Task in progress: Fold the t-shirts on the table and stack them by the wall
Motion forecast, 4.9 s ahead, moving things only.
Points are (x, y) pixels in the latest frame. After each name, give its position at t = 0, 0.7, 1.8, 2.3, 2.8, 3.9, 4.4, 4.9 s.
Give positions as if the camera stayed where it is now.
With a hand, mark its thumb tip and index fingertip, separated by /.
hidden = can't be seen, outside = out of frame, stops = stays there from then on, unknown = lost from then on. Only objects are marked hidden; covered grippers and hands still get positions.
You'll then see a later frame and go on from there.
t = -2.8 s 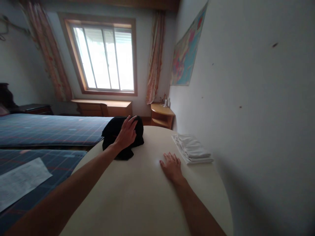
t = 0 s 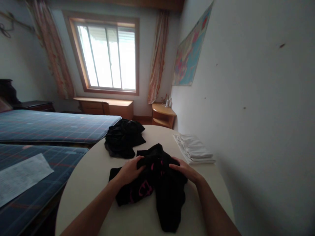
black t-shirt with pink lettering: (155, 177) (153, 177) (149, 167) (145, 160) (144, 160) (144, 161) (144, 161) (147, 159)
left hand: (146, 166)/(147, 160) (144, 164)/(136, 149) (130, 152)/(129, 146) (131, 157)/(126, 144) (125, 151)/(125, 147) (122, 153)/(119, 147) (126, 154)/(120, 146) (112, 155)/(112, 148)
right hand: (169, 166)/(165, 160) (169, 172)/(168, 157) (174, 161)/(178, 156) (166, 166)/(172, 151) (182, 154)/(185, 148) (173, 163)/(171, 160) (168, 163)/(173, 148) (179, 157)/(188, 142)

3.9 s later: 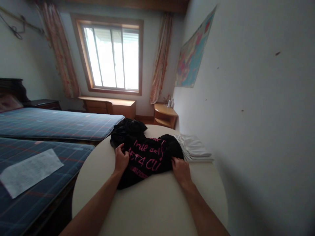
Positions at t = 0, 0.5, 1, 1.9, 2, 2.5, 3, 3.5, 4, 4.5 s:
black t-shirt with pink lettering: (147, 157) (147, 158) (150, 156) (154, 156) (155, 157) (151, 157) (154, 164) (154, 163) (155, 162) (155, 160)
left hand: (127, 150)/(124, 144) (130, 151)/(125, 144) (118, 151)/(117, 145) (121, 149)/(120, 139) (120, 157)/(121, 143) (113, 131)/(114, 131) (117, 163)/(117, 150) (116, 158)/(117, 153) (130, 180)/(134, 179) (129, 171)/(128, 176)
right hand: (173, 160)/(171, 158) (168, 160)/(173, 146) (179, 155)/(188, 141) (187, 157)/(195, 142) (187, 168)/(195, 151) (198, 159)/(197, 158) (202, 175)/(201, 163) (201, 171)/(198, 169) (184, 181)/(180, 182) (183, 184)/(180, 182)

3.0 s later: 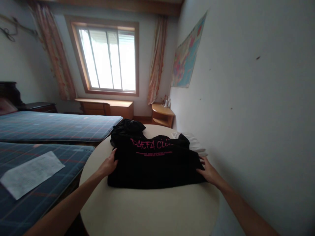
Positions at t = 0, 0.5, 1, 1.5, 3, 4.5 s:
black t-shirt with pink lettering: (154, 161) (153, 160) (154, 158) (154, 156) (151, 181) (150, 181)
left hand: (118, 161)/(118, 149) (117, 156)/(118, 151) (131, 175)/(135, 174) (130, 168)/(130, 172) (131, 200)/(141, 185) (140, 152)/(138, 146)
right hand: (197, 168)/(196, 157) (196, 164)/(194, 162) (181, 174)/(177, 175) (180, 177)/(177, 175) (181, 215)/(176, 206) (170, 148)/(171, 146)

